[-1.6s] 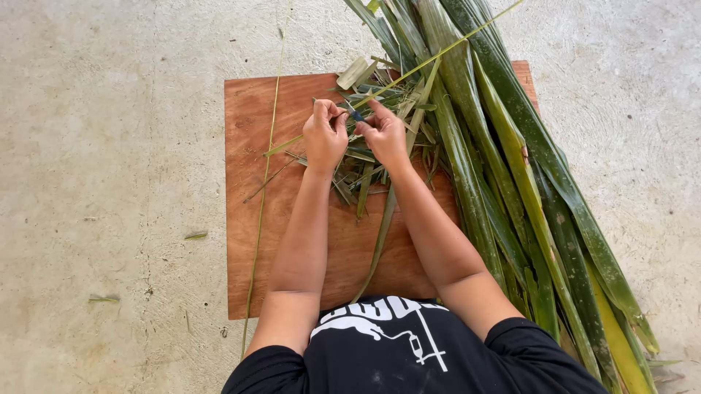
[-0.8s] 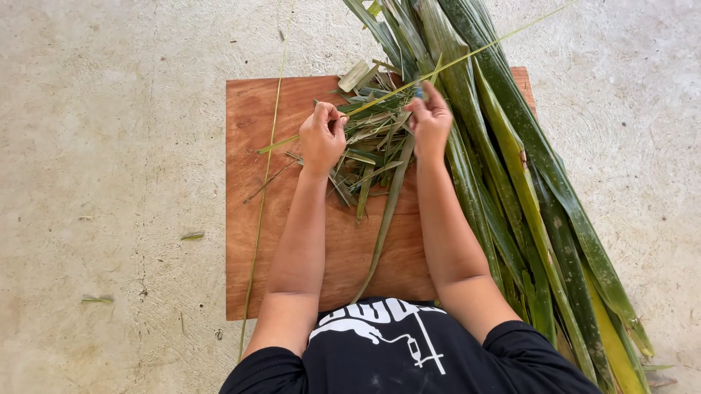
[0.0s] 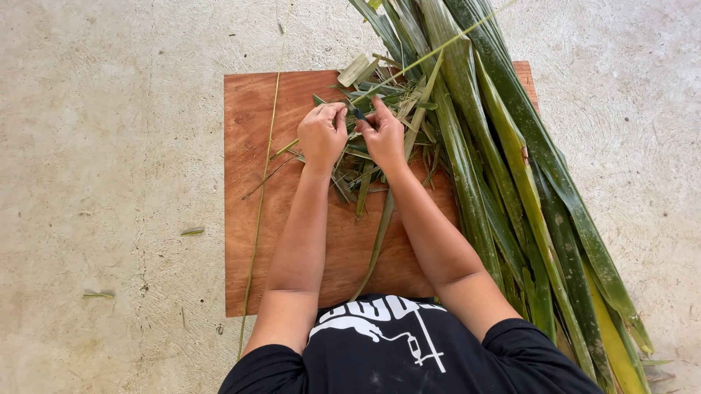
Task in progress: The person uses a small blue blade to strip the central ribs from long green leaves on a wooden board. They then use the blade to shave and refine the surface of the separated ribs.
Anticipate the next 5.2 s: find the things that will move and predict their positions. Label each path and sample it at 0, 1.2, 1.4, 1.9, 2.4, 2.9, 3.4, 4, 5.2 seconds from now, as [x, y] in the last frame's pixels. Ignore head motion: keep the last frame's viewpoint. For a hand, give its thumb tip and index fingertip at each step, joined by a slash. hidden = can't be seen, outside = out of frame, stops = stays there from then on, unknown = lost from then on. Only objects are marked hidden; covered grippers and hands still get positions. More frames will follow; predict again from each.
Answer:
small blue blade: [359, 115] [415, 90] [356, 113] [386, 99] [428, 89] [414, 91] [430, 96] [414, 97] [407, 95]
thin yellow-green leaf rib: [427, 57] [449, 66] [436, 58] [440, 64] [433, 74] [431, 69] [432, 74] [456, 71] [466, 64]
right hand: [361, 122]/[373, 92] [417, 95]/[424, 78] [360, 121]/[364, 98] [388, 105]/[392, 85] [419, 93]/[423, 78] [412, 97]/[415, 81] [424, 95]/[428, 80] [410, 96]/[410, 79] [400, 101]/[403, 87]

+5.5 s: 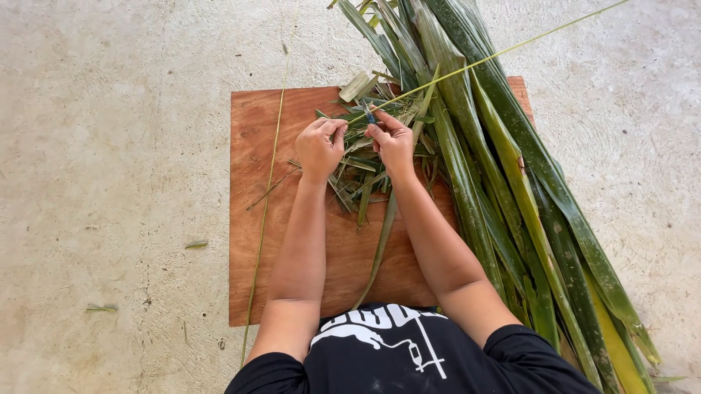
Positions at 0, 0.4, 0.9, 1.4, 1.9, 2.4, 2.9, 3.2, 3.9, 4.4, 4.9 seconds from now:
small blue blade: [371, 119] [424, 107] [368, 121] [377, 130] [398, 125] [429, 121] [354, 126] [391, 123] [377, 129] [384, 134] [382, 132]
thin yellow-green leaf rib: [458, 71] [454, 82] [416, 80] [389, 98] [383, 108] [348, 117] [353, 117] [349, 121] [346, 125] [340, 131] [331, 136]
left hand: [344, 124]/[345, 123] [342, 127]/[343, 126] [350, 122]/[354, 115] [351, 123]/[354, 115] [347, 125]/[352, 117] [335, 120]/[338, 119] [342, 121]/[343, 117] [343, 123]/[345, 119] [353, 123]/[358, 113] stops
right hand: [372, 126]/[373, 108] [420, 106]/[424, 93] [369, 126]/[370, 110] [377, 122]/[379, 106] [398, 113]/[401, 100] [439, 101]/[446, 89] [355, 134]/[355, 114] [385, 116]/[388, 102] [376, 121]/[378, 107] [383, 120]/[386, 107] [382, 119]/[384, 106]

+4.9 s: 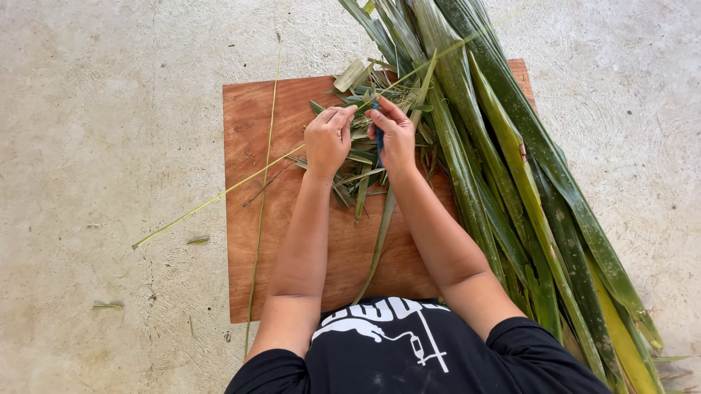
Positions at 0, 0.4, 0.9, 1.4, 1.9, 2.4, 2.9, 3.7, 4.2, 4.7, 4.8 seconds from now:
small blue blade: [378, 124] [399, 119] [431, 114] [360, 119] [397, 115] [381, 123] [384, 125] [395, 119] [429, 112] [458, 107] [429, 113]
thin yellow-green leaf rib: [324, 129] [318, 135] [304, 133] [309, 141] [309, 141] [309, 141] [311, 139] [305, 144] [299, 134] [282, 129] [294, 130]
left hand: [348, 116]/[354, 107] [344, 118]/[349, 114] [328, 115]/[330, 112] [345, 117]/[346, 112] [346, 121]/[349, 117] [351, 116]/[354, 110] [358, 114]/[358, 103] [349, 119]/[352, 111] [327, 116]/[330, 117] [294, 106]/[296, 105] [313, 104]/[315, 106]
right hand: [377, 110]/[379, 96] [401, 101]/[404, 87] [437, 92]/[443, 81] [358, 125]/[359, 108] [394, 103]/[397, 88] [380, 109]/[383, 94] [383, 108]/[385, 92] [396, 104]/[399, 86] [436, 91]/[442, 75] [479, 81]/[489, 68] [438, 85]/[446, 69]

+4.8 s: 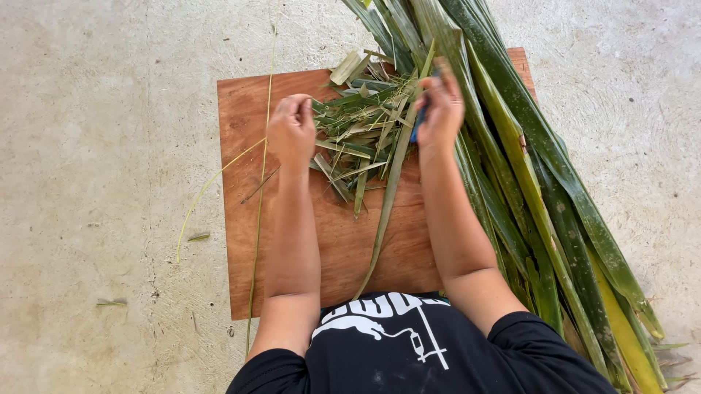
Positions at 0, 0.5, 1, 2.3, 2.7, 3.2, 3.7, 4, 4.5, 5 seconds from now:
small blue blade: [424, 106] [376, 113] [395, 113] [448, 103] [365, 112] [376, 111] [449, 96] [386, 120] [371, 111] [429, 103]
thin yellow-green leaf rib: [287, 126] [294, 136] [298, 134] [296, 126] [306, 126] [313, 126] [298, 118] [311, 119] stops
left hand: [306, 99]/[308, 101] [340, 106]/[341, 106] [342, 115]/[345, 113] [328, 105]/[327, 105] [333, 106]/[332, 103] [350, 111]/[348, 107] [326, 105]/[325, 105] [344, 105]/[343, 103] stops
right hand: [433, 78]/[440, 61] [370, 105]/[372, 87] [395, 94]/[396, 79] [458, 77]/[469, 62] [364, 116]/[366, 91] [369, 107]/[371, 84] [454, 72]/[463, 55] [379, 101]/[375, 77] [365, 108]/[364, 88] [433, 77]/[437, 60]

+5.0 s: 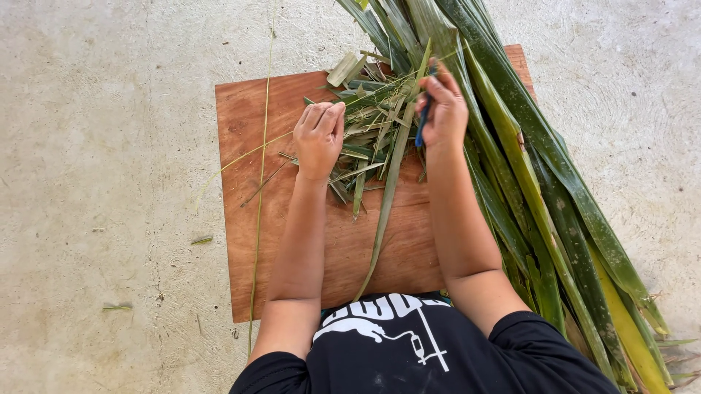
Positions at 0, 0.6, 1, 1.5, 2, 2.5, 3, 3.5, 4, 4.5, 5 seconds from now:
small blue blade: [426, 104] [413, 109] [421, 107] [396, 115] [363, 120] [365, 121] [399, 115] [380, 124] [359, 119] [379, 120] [365, 117]
thin yellow-green leaf rib: [310, 123] [311, 125] [299, 122] [296, 135] [309, 132] [311, 132] [310, 133] [306, 128] [309, 133] [308, 134] [290, 146]
left hand: [341, 109]/[341, 105] [345, 112]/[345, 107] [320, 103]/[317, 101] [336, 109]/[336, 106] [346, 112]/[346, 108] [345, 112]/[346, 108] [347, 117]/[350, 115] [335, 107]/[335, 106] [342, 111]/[343, 108] [345, 112]/[345, 110] [338, 108]/[340, 108]
right hand: [429, 78]/[433, 61] [412, 84]/[413, 68] [424, 81]/[432, 63] [390, 100]/[393, 81] [359, 118]/[357, 100] [360, 118]/[359, 102] [394, 97]/[395, 81] [378, 107]/[378, 81] [358, 118]/[357, 99] [371, 109]/[370, 94] [363, 119]/[360, 93]

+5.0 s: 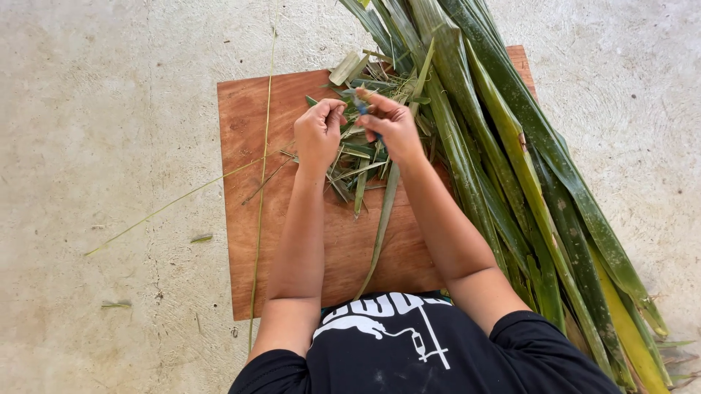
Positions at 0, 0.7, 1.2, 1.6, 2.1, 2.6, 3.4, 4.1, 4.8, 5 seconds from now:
small blue blade: [366, 115] [383, 113] [369, 116] [368, 119] [393, 113] [366, 127] [391, 115] [375, 126] [371, 117] [395, 109]
thin yellow-green leaf rib: [290, 143] [287, 147] [309, 131] [305, 132] [301, 132] [303, 133] [307, 132] [304, 133] [302, 138] [299, 136]
right hand: [364, 117]/[361, 91] [375, 107]/[373, 89] [363, 111]/[362, 92] [365, 115]/[364, 101] [387, 99]/[387, 81] [363, 114]/[360, 96] [382, 104]/[383, 89] [371, 108]/[371, 91] [365, 114]/[365, 98] [389, 101]/[391, 86]

